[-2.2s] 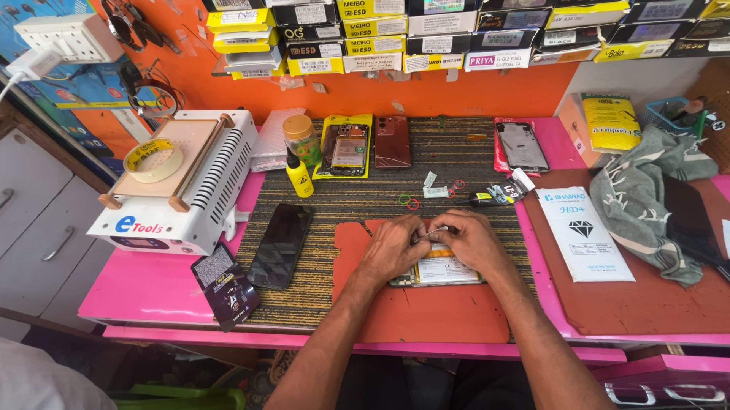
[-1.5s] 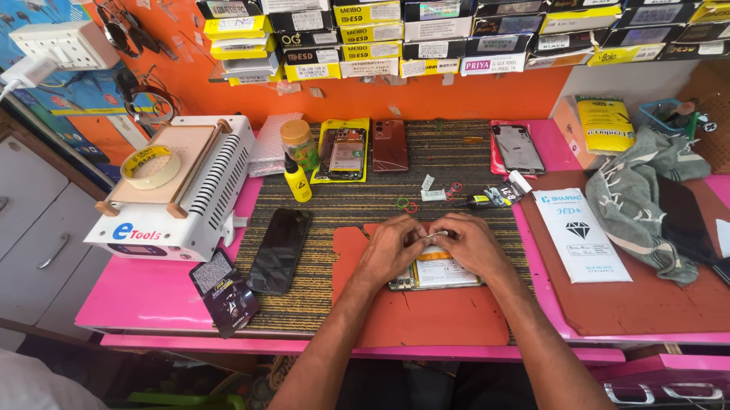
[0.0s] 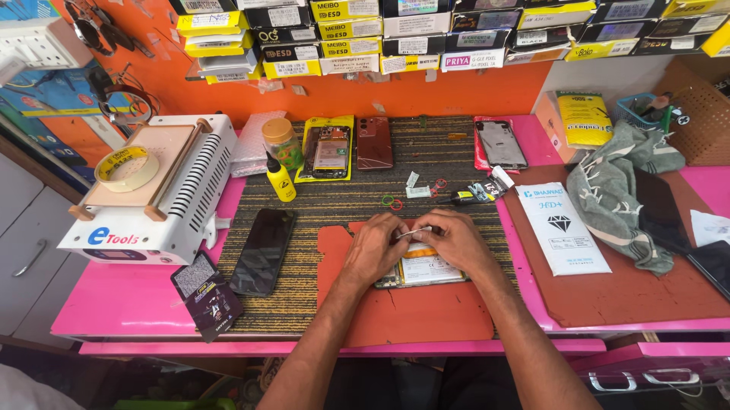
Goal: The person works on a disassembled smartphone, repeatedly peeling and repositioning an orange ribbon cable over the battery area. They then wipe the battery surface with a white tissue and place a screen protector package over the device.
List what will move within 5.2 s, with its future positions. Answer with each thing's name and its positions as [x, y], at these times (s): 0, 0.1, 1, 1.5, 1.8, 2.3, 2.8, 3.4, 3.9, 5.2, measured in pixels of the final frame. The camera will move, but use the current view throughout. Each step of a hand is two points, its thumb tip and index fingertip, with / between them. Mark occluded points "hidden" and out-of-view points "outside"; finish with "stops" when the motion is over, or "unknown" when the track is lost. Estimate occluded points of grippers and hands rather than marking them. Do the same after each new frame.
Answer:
white paper label: [415, 231] [417, 228] [269, 231] [266, 231] [262, 227] [274, 229] [274, 229] [263, 231] [263, 231] hidden
black smartphone: [263, 252] [263, 252] [263, 252] [263, 252] [263, 252] [263, 252] [263, 252] [263, 252] [263, 252] [323, 229]
green rubber band: [387, 200] [387, 200] [387, 200] [387, 200] [387, 200] [387, 200] [387, 200] [389, 202] [391, 203] [339, 218]
left hand: [406, 238]/[404, 233] [406, 236]/[404, 230] [269, 231]/[251, 237] [263, 229]/[240, 235] [259, 229]/[244, 232] [274, 249]/[268, 242] [295, 249]/[275, 224] [378, 203]/[377, 199] [386, 205]/[381, 203] [336, 241]/[333, 209]
right hand: [414, 234]/[414, 227] [414, 234]/[414, 221] [443, 209]/[452, 190] [442, 208]/[452, 189] [442, 209]/[452, 191] [442, 212]/[452, 193] [437, 212]/[445, 194] [434, 206]/[432, 197] [399, 205]/[397, 204] [337, 249]/[329, 198]

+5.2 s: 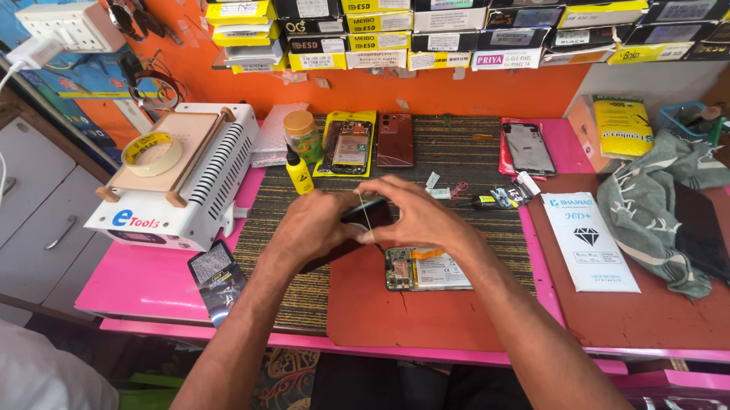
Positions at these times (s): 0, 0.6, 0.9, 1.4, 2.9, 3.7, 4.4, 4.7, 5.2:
white paper label: hidden [385, 235] [383, 212] [363, 180] [382, 208] [273, 210] [286, 213] stops
black smartphone: [356, 225] [381, 239] [377, 224] [364, 201] [382, 228] [271, 229] [282, 232] stops
green rubber band: [365, 213] [387, 215] [391, 229] [407, 201] [398, 207] hidden hidden hidden hidden
left hand: [360, 237]/[359, 204] [377, 234]/[370, 223] [369, 212]/[370, 209] [351, 187]/[359, 188] [354, 202]/[373, 200] [252, 204]/[262, 208] [381, 249]/[383, 238] [374, 232]/[377, 222] [371, 233]/[372, 224]
right hand: [361, 245]/[356, 192] [396, 245]/[384, 207] [400, 249]/[407, 228] [487, 202]/[486, 208] [411, 223]/[411, 209] [472, 193]/[467, 184] [471, 163]/[456, 144] [481, 128]/[479, 125] [499, 139]/[491, 123]

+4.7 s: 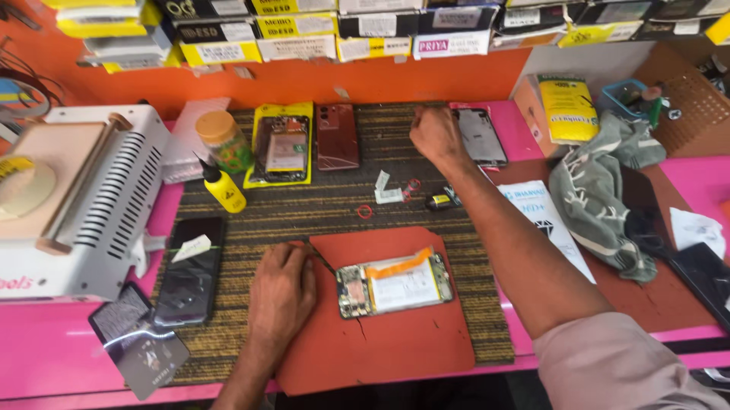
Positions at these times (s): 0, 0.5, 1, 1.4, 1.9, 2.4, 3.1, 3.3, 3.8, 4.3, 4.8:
disassembled smartphone with orange ribbon cable: [395, 285] [395, 285] [395, 285] [395, 285] [395, 285] [395, 285] [395, 285] [392, 293] [435, 261] [438, 260] [410, 280]
white screen protector package: [545, 229] [545, 229] [545, 229] [545, 229] [523, 231] [428, 250] [347, 263] [321, 275] [312, 282] [336, 267] [334, 283]
left hand: [308, 265]/[309, 252] [304, 266]/[305, 255] [304, 269]/[306, 255] [306, 273]/[306, 261] [305, 275]/[304, 264] [384, 295]/[361, 231] [368, 304]/[332, 229] [333, 310]/[310, 238] [336, 325]/[322, 255] [358, 311]/[345, 238] [382, 320]/[378, 255]
right hand: [419, 122]/[417, 119] [439, 132]/[429, 115] [414, 125]/[414, 119] [450, 246]/[444, 225] [501, 253]/[534, 225] [441, 301]/[461, 232] [408, 324]/[398, 248] [417, 326]/[396, 255] [449, 296]/[457, 243] [449, 299]/[456, 245] [426, 315]/[418, 258]

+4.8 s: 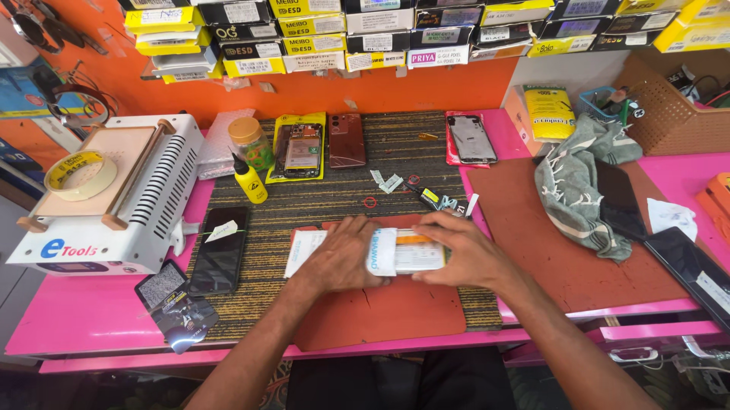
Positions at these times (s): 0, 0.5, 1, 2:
disassembled smartphone with orange ribbon cable: [407, 253] [398, 249] [400, 255] [387, 249]
left hand: [382, 285]/[379, 230] [360, 253]/[334, 201] [316, 241]/[294, 221] [373, 278]/[356, 228]
right hand: [421, 279]/[414, 229] [438, 241]/[438, 227] [423, 258]/[423, 242] [389, 248]/[386, 224]

